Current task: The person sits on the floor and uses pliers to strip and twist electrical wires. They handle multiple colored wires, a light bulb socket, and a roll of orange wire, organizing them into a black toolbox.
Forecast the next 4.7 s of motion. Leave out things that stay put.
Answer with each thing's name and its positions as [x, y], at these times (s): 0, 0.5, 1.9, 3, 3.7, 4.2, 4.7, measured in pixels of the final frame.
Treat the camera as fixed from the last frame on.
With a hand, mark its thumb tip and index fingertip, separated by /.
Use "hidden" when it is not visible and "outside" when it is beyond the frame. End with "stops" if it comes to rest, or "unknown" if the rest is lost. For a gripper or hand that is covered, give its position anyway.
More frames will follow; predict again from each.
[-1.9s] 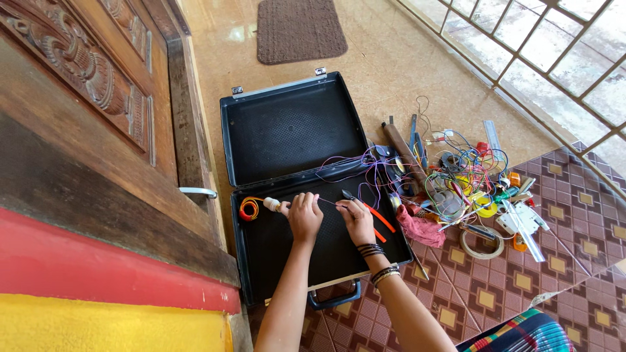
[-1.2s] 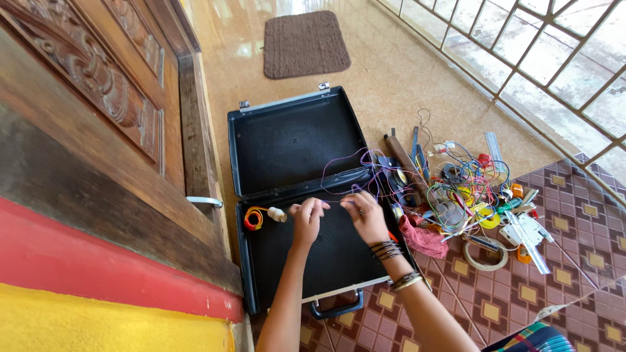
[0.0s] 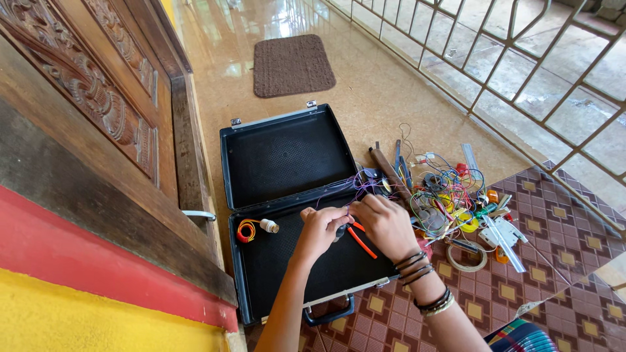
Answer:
purple wire with black bulb socket: [350, 213] [345, 201] [345, 202] [347, 205] [330, 190] [345, 202] [344, 201]
left hand: [348, 217]/[351, 210] [343, 205]/[350, 204] [340, 204]/[338, 209] [339, 206]/[348, 207] [326, 184]/[334, 175] [341, 206]/[347, 203] [338, 200]/[341, 207]
right hand: [357, 215]/[355, 209] [354, 196]/[351, 191] [356, 195]/[361, 195] [353, 199]/[356, 197] [344, 209]/[346, 206] [353, 202]/[354, 196] [357, 201]/[355, 196]

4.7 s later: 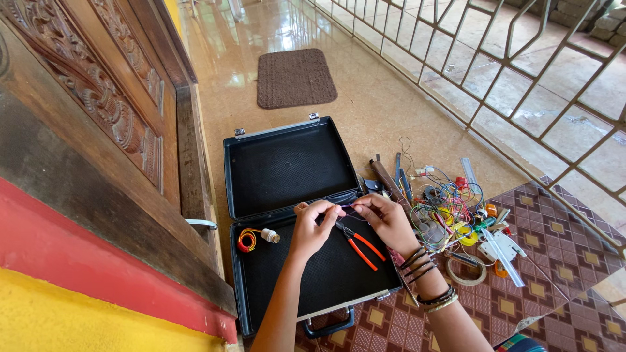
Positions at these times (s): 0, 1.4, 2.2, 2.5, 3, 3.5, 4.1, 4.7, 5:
purple wire with black bulb socket: [345, 208] [346, 209] [336, 205] [346, 201] [354, 206] [354, 213] [324, 198] [322, 197] [343, 199]
left hand: [339, 208]/[342, 214] [341, 207]/[341, 220] [334, 202]/[338, 190] [348, 206]/[350, 195] [351, 212]/[359, 202] [355, 215]/[356, 224] [321, 190]/[326, 181] [321, 190]/[324, 180] [342, 203]/[346, 203]
right hand: [358, 208]/[356, 204] [351, 207]/[350, 198] [349, 224]/[346, 214] [352, 217]/[353, 214] [359, 216]/[363, 218] [362, 199]/[366, 201] [347, 212]/[349, 208] [340, 221]/[345, 216] [351, 206]/[357, 202]

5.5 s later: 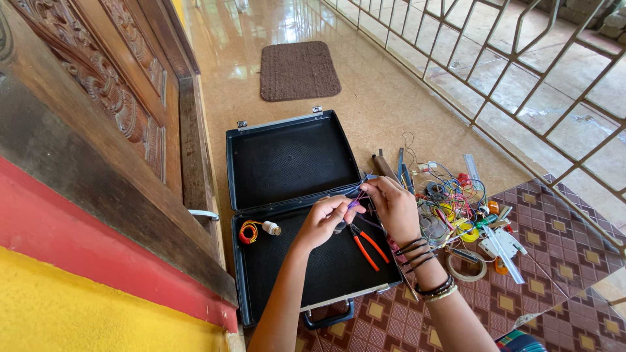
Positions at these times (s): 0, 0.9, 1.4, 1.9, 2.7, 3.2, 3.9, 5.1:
purple wire with black bulb socket: [353, 204] [336, 193] [344, 193] [356, 212] [342, 191] [354, 209] [334, 185] [353, 197]
left hand: [351, 205]/[362, 210] [336, 192]/[341, 179] [341, 199]/[346, 187] [354, 217]/[366, 211] [342, 196]/[346, 187] [353, 213]/[358, 213] [334, 180]/[338, 169] [353, 200]/[364, 198]
right hand: [365, 186]/[369, 185] [352, 210]/[348, 199] [352, 203]/[355, 200] [363, 190]/[371, 199] [350, 215]/[352, 212] [367, 196]/[366, 193] [351, 210]/[348, 198] [368, 197]/[367, 194]

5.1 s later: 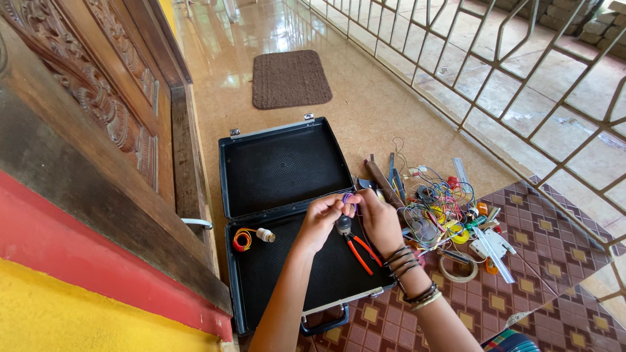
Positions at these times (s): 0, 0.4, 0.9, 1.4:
purple wire with black bulb socket: [346, 201] [335, 193] [350, 205] [324, 203]
left hand: [346, 204]/[357, 202] [335, 193]/[340, 182] [346, 215]/[349, 208] [317, 207]/[319, 209]
right hand: [361, 200]/[360, 198] [349, 217]/[350, 210] [359, 217]/[361, 212] [387, 210]/[385, 204]

